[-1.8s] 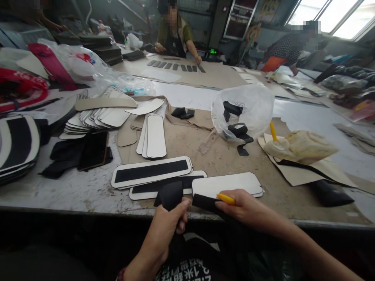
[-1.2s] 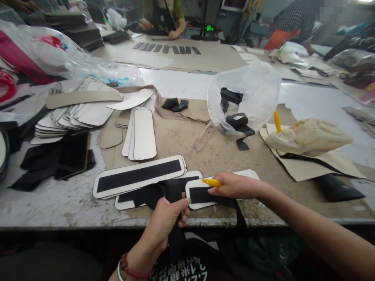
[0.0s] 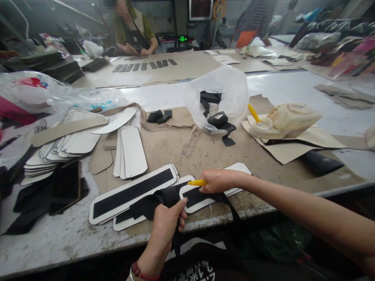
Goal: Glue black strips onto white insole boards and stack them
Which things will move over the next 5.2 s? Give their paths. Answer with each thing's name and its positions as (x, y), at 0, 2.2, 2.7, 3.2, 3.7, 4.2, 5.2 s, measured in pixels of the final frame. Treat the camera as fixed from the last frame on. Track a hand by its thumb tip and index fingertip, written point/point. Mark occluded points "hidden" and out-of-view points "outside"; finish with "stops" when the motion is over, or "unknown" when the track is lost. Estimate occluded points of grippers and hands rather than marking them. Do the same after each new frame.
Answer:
yellow-handled glue brush: (199, 183) (256, 160) (265, 160) (247, 163) (230, 178) (225, 179) (182, 173)
bundle of black strips: (162, 200) hidden (159, 203) (129, 223) (115, 229) (113, 229) (27, 252)
black strip: (209, 195) hidden (218, 186) (192, 195) (173, 210) (171, 211) (124, 197)
white insole board: (216, 188) hidden (221, 186) (199, 192) (181, 205) (178, 207) (133, 194)
right hand: (203, 191)/(206, 194) (252, 164)/(253, 166) (247, 164)/(257, 168) (228, 167)/(236, 171) (211, 183)/(224, 188) (209, 185)/(220, 190) (164, 172)/(178, 180)

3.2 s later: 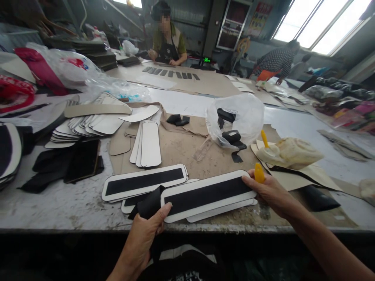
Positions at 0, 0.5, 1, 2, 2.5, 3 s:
yellow-handled glue brush: (260, 178) (243, 187) (238, 188) (199, 173) (196, 171) (195, 155)
bundle of black strips: (149, 204) (132, 207) (129, 207) (62, 204) (72, 202) (74, 195)
black strip: (207, 194) (187, 203) (184, 204) (147, 180) (147, 182) (150, 176)
white insole board: (209, 195) (190, 203) (186, 205) (151, 181) (148, 182) (153, 176)
stack of white boards with black strips: (145, 182) (145, 182) (145, 182) (149, 187) (151, 190) (155, 181)
left hand: (172, 203)/(163, 210) (151, 208)/(145, 202) (151, 209)/(140, 198) (97, 194)/(93, 200) (116, 189)/(101, 206) (111, 187)/(93, 206)
right hand: (243, 177)/(247, 183) (225, 187)/(235, 196) (222, 189)/(230, 197) (183, 168)/(193, 179) (190, 176)/(195, 178) (186, 166)/(193, 166)

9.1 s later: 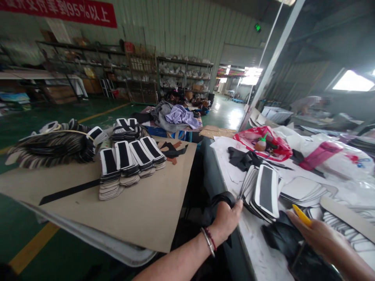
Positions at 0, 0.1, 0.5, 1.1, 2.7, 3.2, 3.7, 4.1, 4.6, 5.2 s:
bundle of black strips: (220, 202) (230, 219) outside hidden hidden hidden hidden hidden hidden hidden

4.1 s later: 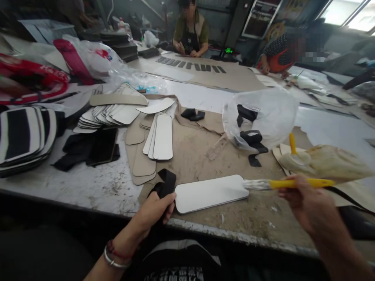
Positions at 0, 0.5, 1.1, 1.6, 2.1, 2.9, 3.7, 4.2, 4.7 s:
yellow-handled glue brush: (288, 184) (220, 193) (261, 190) (220, 211) (224, 197) (287, 194) (165, 207) (241, 199) (251, 193)
bundle of black strips: (164, 186) (162, 188) (163, 188) (162, 189) (160, 189) (159, 187) (137, 220) (146, 208) (163, 187)
black strip: hidden hidden hidden hidden hidden hidden (150, 196) (194, 206) (209, 195)
left hand: (177, 192)/(171, 212) (175, 196)/(170, 215) (178, 194)/(172, 215) (179, 193)/(172, 216) (176, 195)/(171, 215) (174, 192)/(166, 212) (155, 220)/(164, 225) (163, 219)/(162, 225) (179, 196)/(168, 211)
right hand: (298, 178)/(284, 177) (222, 187)/(218, 190) (259, 186)/(257, 187) (224, 211)/(217, 205) (224, 193)/(220, 194) (283, 190)/(278, 187) (140, 202)/(155, 211) (219, 193)/(232, 201) (237, 191)/(237, 192)

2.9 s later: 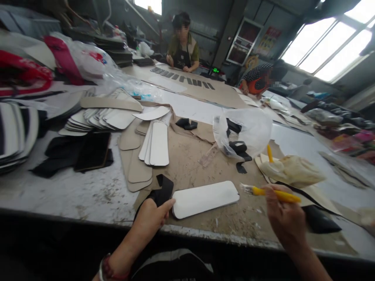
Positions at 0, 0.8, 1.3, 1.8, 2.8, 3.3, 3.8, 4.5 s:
yellow-handled glue brush: (271, 194) (174, 208) (236, 200) (242, 196) (241, 189) (239, 188) (240, 190) (237, 188)
bundle of black strips: (160, 193) (144, 224) (148, 213) (162, 193) stops
black strip: hidden (158, 199) (196, 209) (206, 199) (205, 198) (204, 198) (207, 197) (204, 198)
left hand: (175, 197)/(166, 218) (163, 222)/(168, 228) (167, 223)/(165, 230) (178, 201)/(168, 217) (179, 203)/(174, 217) (182, 203)/(176, 221) stops
right hand: (267, 190)/(264, 189) (152, 203)/(162, 213) (218, 195)/(228, 203) (230, 195)/(230, 196) (233, 189)/(233, 192) stops

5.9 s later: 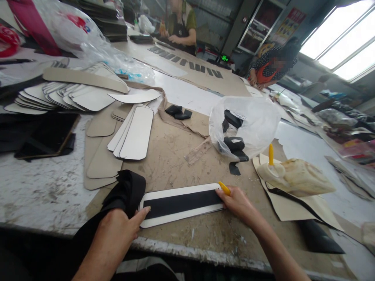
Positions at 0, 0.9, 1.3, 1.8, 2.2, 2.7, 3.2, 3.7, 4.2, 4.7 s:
yellow-handled glue brush: (226, 189) (224, 192) (234, 191) (250, 203) (239, 205) (239, 217) (234, 206) (232, 203) (233, 205) (228, 204)
bundle of black strips: (126, 194) (125, 194) (126, 193) (100, 205) (70, 214) (60, 218) (73, 215) (80, 216) (85, 208) (94, 209)
white insole board: (183, 204) (183, 204) (183, 204) (188, 202) (168, 206) (163, 212) (161, 215) (169, 216) (173, 214) (166, 217)
black strip: (183, 203) (183, 203) (183, 203) (189, 200) (165, 207) (158, 214) (156, 219) (166, 219) (170, 217) (164, 219)
left hand: (149, 208)/(136, 235) (149, 207)/(135, 229) (149, 208)/(136, 226) (126, 201)/(118, 234) (102, 216)/(92, 228) (86, 224)/(74, 239) (104, 224)/(102, 218) (112, 225)/(115, 215) (105, 214)/(108, 229) (120, 216)/(119, 198)
right hand: (217, 189)/(223, 201) (219, 190)/(225, 197) (228, 190)/(231, 197) (230, 190)/(234, 197) (217, 192)/(224, 199) (214, 199)/(220, 204) (210, 200)/(221, 210) (214, 204)/(224, 214) (214, 204)/(225, 217) (210, 206)/(215, 212)

